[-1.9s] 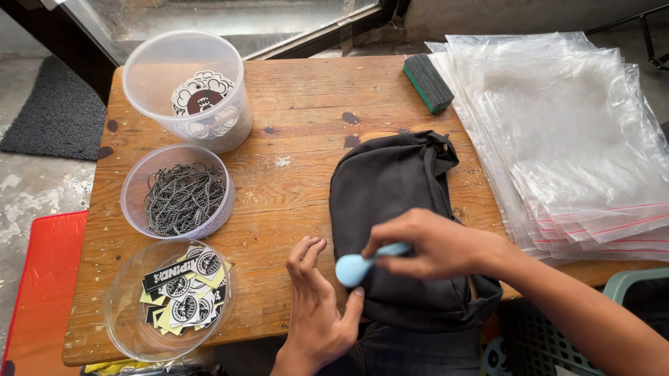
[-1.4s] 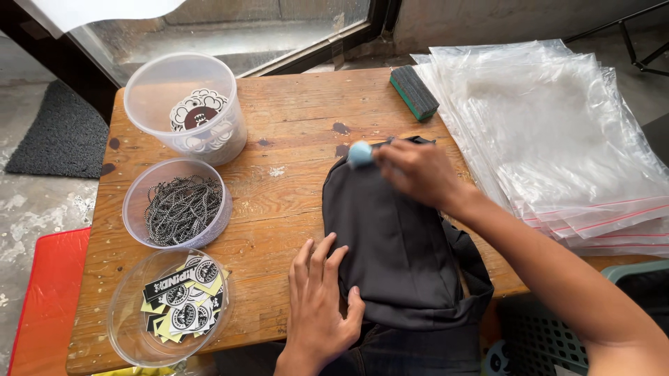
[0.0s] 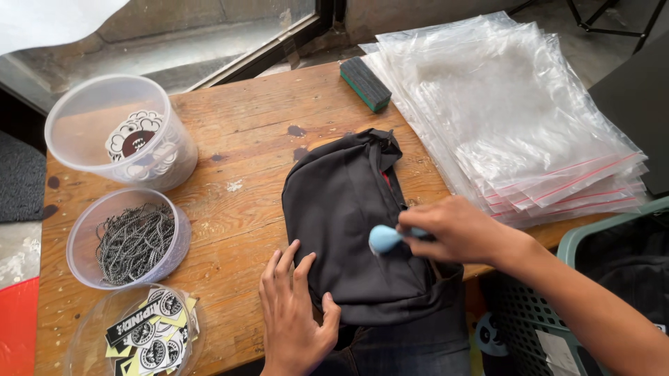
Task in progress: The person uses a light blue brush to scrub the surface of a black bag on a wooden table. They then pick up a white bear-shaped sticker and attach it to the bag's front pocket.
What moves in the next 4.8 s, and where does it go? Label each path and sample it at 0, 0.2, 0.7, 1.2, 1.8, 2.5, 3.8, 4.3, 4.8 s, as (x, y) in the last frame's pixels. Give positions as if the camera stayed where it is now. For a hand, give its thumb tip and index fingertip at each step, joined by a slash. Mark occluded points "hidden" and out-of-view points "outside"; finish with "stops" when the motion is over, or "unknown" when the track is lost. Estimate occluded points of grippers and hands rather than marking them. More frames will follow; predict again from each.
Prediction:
black waist bag: (355, 230) (359, 233) (359, 232) (360, 227) (355, 226) (361, 222) (342, 205) (302, 228) (360, 216)
light blue brush: (399, 236) (395, 182) (400, 169) (456, 282) (469, 284) (477, 228) (418, 350) (415, 248) (437, 163)
left hand: (327, 299)/(314, 256) (327, 300)/(315, 257) (327, 299)/(314, 256) (329, 296)/(319, 255) (330, 293)/(318, 255) (420, 299)/(413, 301) (325, 245)/(325, 261) (282, 270)/(293, 234) (360, 320)/(351, 305)
right hand: (406, 243)/(411, 237) (398, 187)/(406, 182) (402, 177)/(407, 167) (452, 291)/(457, 283) (467, 287)/(462, 286) (472, 234)/(465, 226) (426, 326)/(423, 309) (399, 237)/(401, 245) (407, 190)/(424, 178)

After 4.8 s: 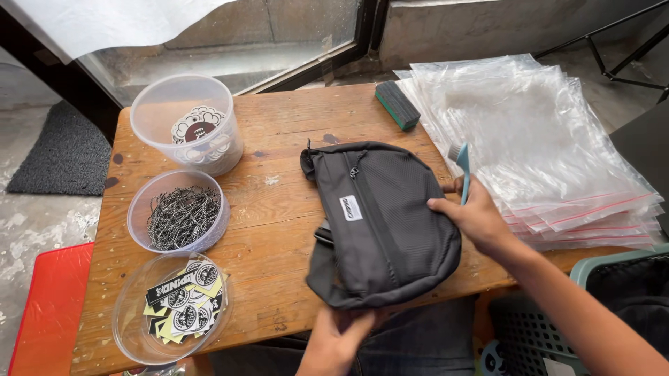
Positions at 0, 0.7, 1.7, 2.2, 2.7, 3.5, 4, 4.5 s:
black waist bag: (383, 221) (374, 203) (368, 213) (373, 216) (376, 209) stops
light blue brush: (464, 172) (401, 157) (396, 207) (427, 141) (415, 134) (429, 151) stops
small metal ball chain: hidden hidden hidden hidden hidden hidden (169, 207) (170, 107)
left hand: (376, 312)/(367, 300) (353, 293)/(355, 291) (318, 289)/(305, 267) (320, 279)/(313, 271) (291, 297)/(299, 286) (234, 361)/(245, 342) (258, 340)/(264, 331) (277, 332)/(283, 324)
right hand: (430, 200)/(447, 191) (422, 160)/(398, 145) (402, 210)/(404, 220) (442, 153)/(436, 146) (418, 153)/(424, 144) (171, 217)/(163, 221) (154, 211)/(155, 208) (172, 109)/(180, 109)

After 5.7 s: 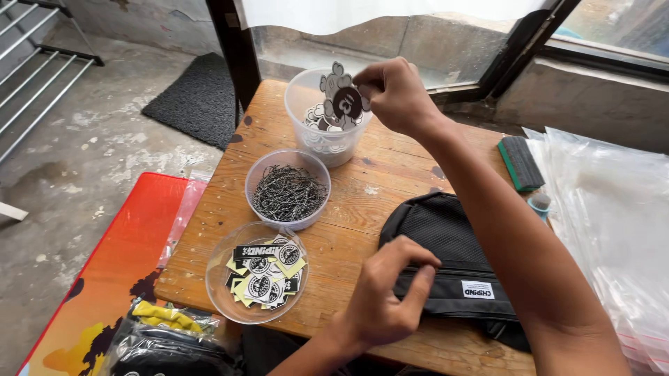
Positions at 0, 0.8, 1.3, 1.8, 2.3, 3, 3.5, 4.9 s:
white and brown skull-and-bones tag: (345, 99) (462, 222) (486, 255) (492, 277) (493, 277) (494, 277) (494, 282) (492, 275)
small metal ball chain: hidden (518, 237) (496, 268) (536, 302) (508, 287) (511, 285) (511, 283) hidden
left hand: (430, 267)/(435, 267) (466, 237)/(460, 230) (476, 261)/(475, 262) (485, 284)/(478, 286) (483, 284)/(481, 283) (484, 283)/(481, 283) (484, 286)/(485, 286) (481, 274)/(488, 279)
right hand: (362, 89)/(349, 85) (526, 248)/(522, 234) (508, 273)/(500, 267) (515, 288)/(521, 298) (510, 291)/(512, 292) (513, 289)/(513, 293) (514, 288)/(512, 289) (512, 290)/(499, 281)

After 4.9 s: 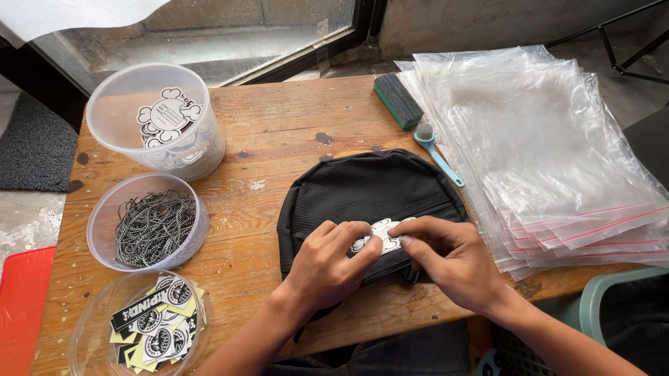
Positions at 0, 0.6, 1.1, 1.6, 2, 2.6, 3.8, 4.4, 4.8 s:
black waist bag: (374, 207) (374, 207) (374, 207) (378, 222) (376, 223) stops
white and brown skull-and-bones tag: (380, 236) (378, 231) (331, 246) (319, 251) (323, 245) (314, 255) (307, 260) stops
small metal ball chain: hidden (411, 226) (371, 246) (335, 265) (309, 279) (306, 299) (301, 301) hidden hidden
left hand: (367, 241)/(376, 243) (364, 237)/(373, 235) (279, 285)/(299, 266) (278, 339)/(295, 325) (296, 328)/(304, 320) (287, 299)/(292, 302) (292, 296)/(291, 299) (299, 306)/(296, 304) (297, 311)/(304, 306)
right hand: (404, 241)/(391, 237) (426, 212)/(411, 210) (343, 273)/(332, 272) (322, 279)/(314, 277) (319, 275)/(312, 271) (315, 296)/(309, 292) (305, 298)/(310, 301) (303, 302)/(305, 300) (309, 302)/(304, 304)

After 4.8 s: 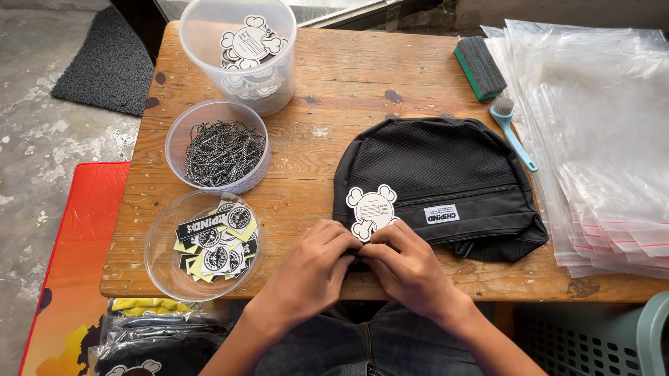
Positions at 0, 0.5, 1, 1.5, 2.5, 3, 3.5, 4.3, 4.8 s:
white and brown skull-and-bones tag: (372, 210) (373, 210) (382, 219) (396, 223) (381, 205) (387, 210) (380, 207) (386, 201) (385, 207)
small metal ball chain: hidden hidden (372, 250) (371, 250) (365, 237) (369, 233) (366, 235) stops
left hand: (352, 256)/(359, 253) (354, 253)/(349, 258) (356, 255)/(356, 253) (359, 257)/(356, 257) (357, 254)/(357, 251) (365, 258)/(366, 255) (363, 252)/(363, 251) (364, 247)/(366, 241) (360, 248)/(363, 238)
right hand: (366, 250)/(361, 250) (368, 251)/(364, 252) (402, 248)/(397, 242) (388, 250)/(385, 230) (392, 233)/(386, 217) (390, 242)/(409, 227) (383, 247)/(387, 219) (380, 223)/(383, 220) (389, 223)/(387, 214)

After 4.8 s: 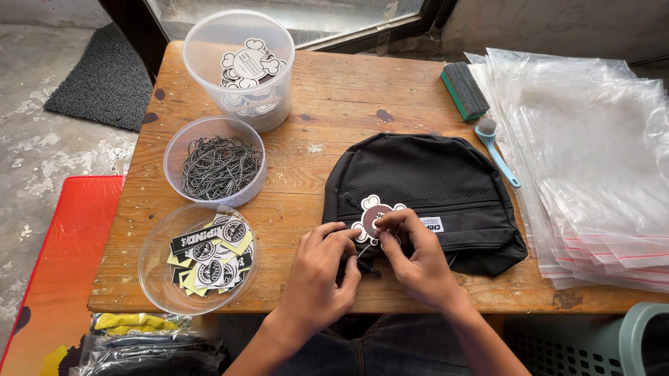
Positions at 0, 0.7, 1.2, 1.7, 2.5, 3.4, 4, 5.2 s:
left hand: (353, 260)/(357, 250) (357, 258)/(362, 251) (358, 253)/(359, 252) (353, 255)/(351, 248) (354, 260)/(353, 245) (355, 255)/(363, 248) (355, 258)/(359, 258) (357, 261)/(358, 265)
right hand: (381, 236)/(379, 227) (374, 232)/(377, 222) (365, 241)/(366, 230) (362, 246)/(361, 242) (364, 252)/(361, 251) (364, 256)/(368, 257) (366, 254)/(368, 252) (363, 255)/(364, 262)

